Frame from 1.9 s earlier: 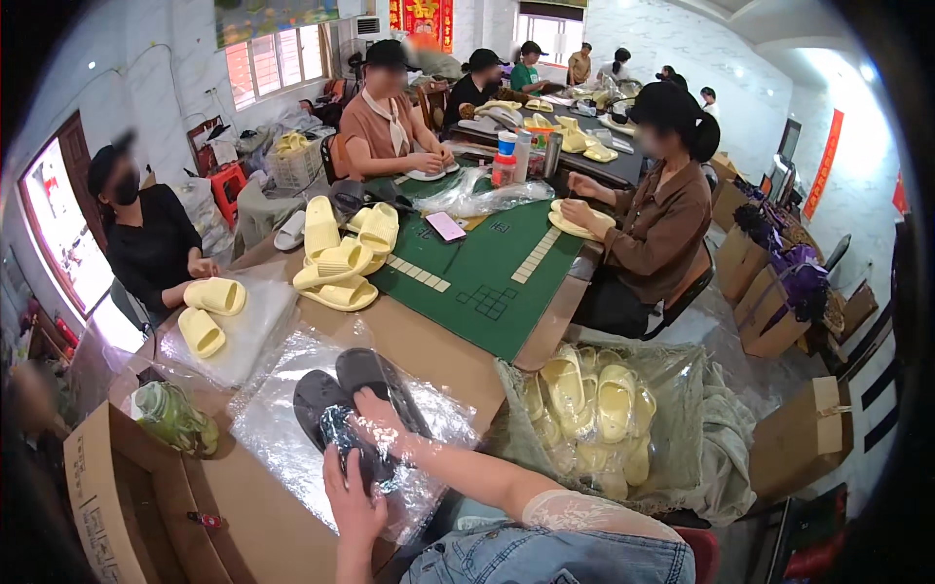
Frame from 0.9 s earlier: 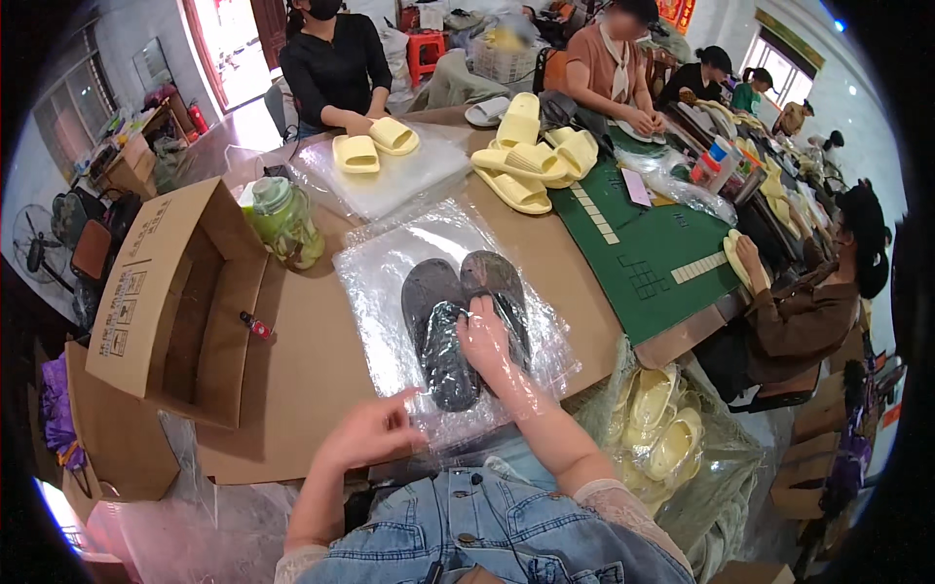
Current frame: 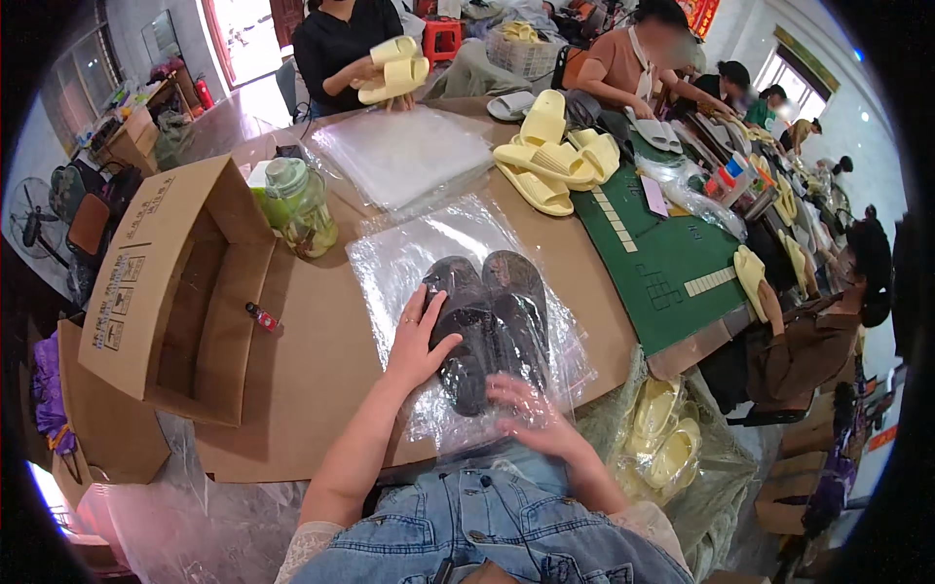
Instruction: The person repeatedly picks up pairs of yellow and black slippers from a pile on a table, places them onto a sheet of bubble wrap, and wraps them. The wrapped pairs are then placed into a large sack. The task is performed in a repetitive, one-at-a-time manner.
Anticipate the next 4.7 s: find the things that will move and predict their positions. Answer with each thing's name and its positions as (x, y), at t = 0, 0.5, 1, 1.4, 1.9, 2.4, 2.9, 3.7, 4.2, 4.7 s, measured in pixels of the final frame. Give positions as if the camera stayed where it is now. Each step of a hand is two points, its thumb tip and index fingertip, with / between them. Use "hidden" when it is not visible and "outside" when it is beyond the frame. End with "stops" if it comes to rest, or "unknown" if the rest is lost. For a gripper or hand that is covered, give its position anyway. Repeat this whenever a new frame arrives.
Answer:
pair of black slippers: (486, 324) (487, 325) (491, 327) (578, 387) (684, 474) (672, 491) hidden hidden (683, 494) (683, 494)
pair of yellow slippers: hidden (684, 297) (684, 297) (684, 297) (684, 297) (684, 297) (679, 289) (638, 340) (634, 359) (554, 434)
clear plastic bag: (475, 328) (475, 331) (481, 333) (570, 393) (677, 484) (663, 498) hidden hidden hidden hidden
left hand: (458, 338)/(442, 294) (455, 333)/(439, 290) (451, 331)/(429, 290) (439, 336)/(418, 295) (430, 333)/(417, 296) (436, 335)/(422, 297) (449, 340)/(429, 301) (476, 391)/(479, 335) (482, 389)/(491, 347) (481, 364)/(484, 355)
right hand: (501, 423)/(495, 393) (501, 329)/(520, 331) (488, 320)/(502, 314) (580, 392)/(593, 389) (688, 478)/(689, 484) (679, 494)/(681, 499) (689, 320)/(704, 304) (641, 334)/(654, 336) (646, 355)/(651, 359) (571, 428)/(565, 410)

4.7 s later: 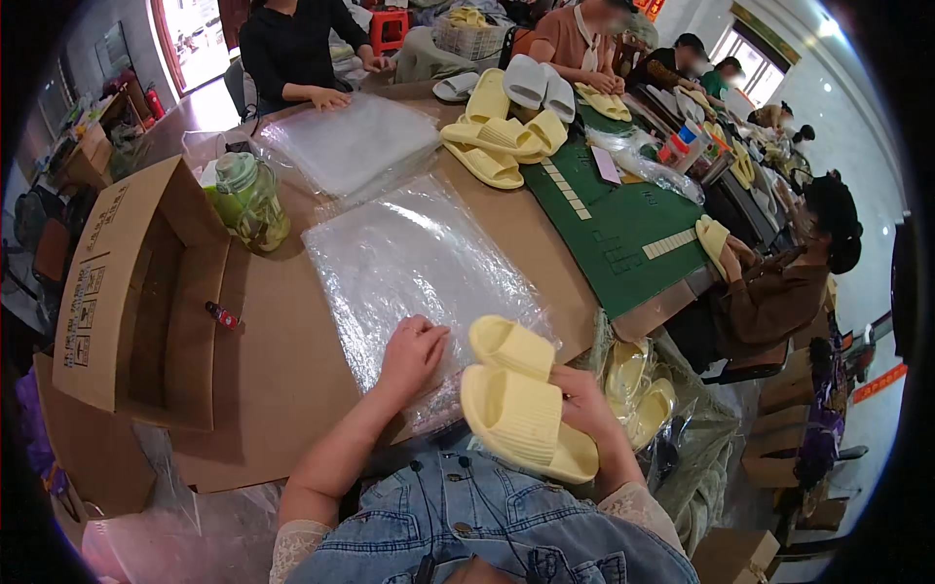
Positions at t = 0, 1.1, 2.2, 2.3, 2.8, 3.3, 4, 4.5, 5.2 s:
pair of yellow slippers: (523, 401) (446, 281) (442, 285) (441, 285) (443, 288) (515, 338) (668, 443) (634, 442) (573, 442)
clear plastic bag: (424, 299) (426, 289) (429, 298) (430, 300) (429, 295) (506, 343) (657, 453) (629, 448) (575, 443)
left hand: (443, 342)/(445, 332) (465, 384)/(488, 364) (400, 312)/(377, 283) (404, 316)/(379, 283) (396, 313)/(371, 283) (396, 313)/(373, 283) (385, 312)/(368, 282) (386, 314)/(368, 283) (391, 318)/(372, 286)
right hand: (541, 396)/(532, 379) (448, 278)/(459, 275) (441, 280)/(464, 275) (439, 280)/(461, 274) (441, 284)/(455, 280) (515, 339)/(526, 335) (669, 442)/(668, 442) (637, 448)/(644, 450) (533, 453)/(535, 456)

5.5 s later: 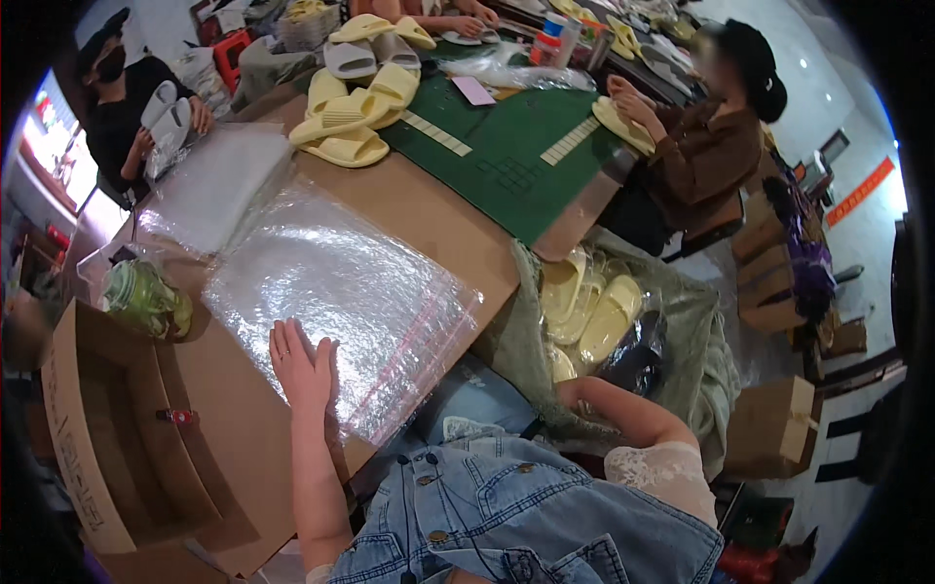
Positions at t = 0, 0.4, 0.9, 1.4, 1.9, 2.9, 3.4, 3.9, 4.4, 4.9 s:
pair of yellow slippers: (339, 131) (339, 131) (347, 129) (358, 130) (411, 196) (375, 307) (369, 313) (410, 298) (477, 314) (476, 334)
left hand: (323, 343)/(288, 321) (333, 342)/(292, 320) (338, 342)/(296, 323) (337, 342)/(295, 323) (334, 339)/(292, 318) (323, 344)/(295, 308) (320, 347)/(289, 311) (336, 345)/(305, 319) (388, 370)/(370, 332) (363, 365)/(363, 330)
right hand: (546, 405)/(552, 403) (480, 289)/(481, 290) (362, 131)/(374, 127) (388, 85)/(396, 96) (383, 84)/(378, 97) (389, 317)/(399, 282) (351, 312)/(374, 299) (419, 282)/(433, 291) (490, 307)/(505, 314) (493, 324)/(497, 319)

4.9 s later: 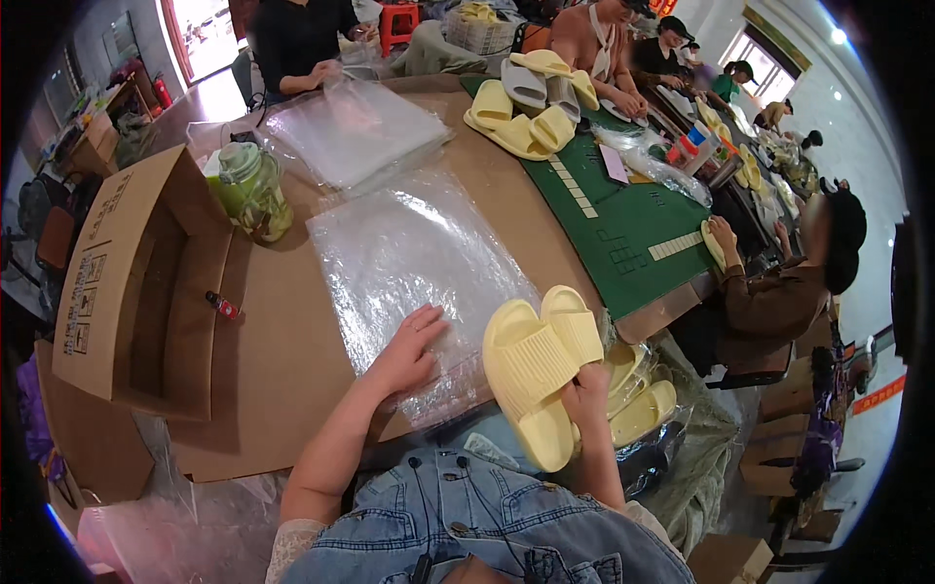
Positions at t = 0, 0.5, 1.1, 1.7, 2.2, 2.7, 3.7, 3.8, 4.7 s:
pair of yellow slippers: (542, 372) (530, 381) (499, 396) (471, 343) (435, 286) (444, 295) (443, 295) (444, 297) (653, 450)
clear plastic bag: (421, 292) (422, 292) (427, 291) (435, 293) (438, 288) (441, 297) (433, 294) (433, 294) (652, 456)
left hand: (430, 354)/(445, 323) (424, 325)/(436, 311) (434, 331)/(442, 313) (473, 373)/(491, 346) (468, 406)/(490, 375) (413, 324)/(409, 286) (414, 327)/(405, 279) (411, 324)/(401, 278) (393, 315)/(382, 278)
right hand: (557, 371)/(562, 368) (548, 383)/(552, 377) (518, 399)/(533, 396) (473, 342)/(484, 345) (436, 286)/(449, 287) (511, 407)/(508, 401) (438, 292)/(452, 288) (440, 293)/(453, 290) (670, 448)/(675, 454)

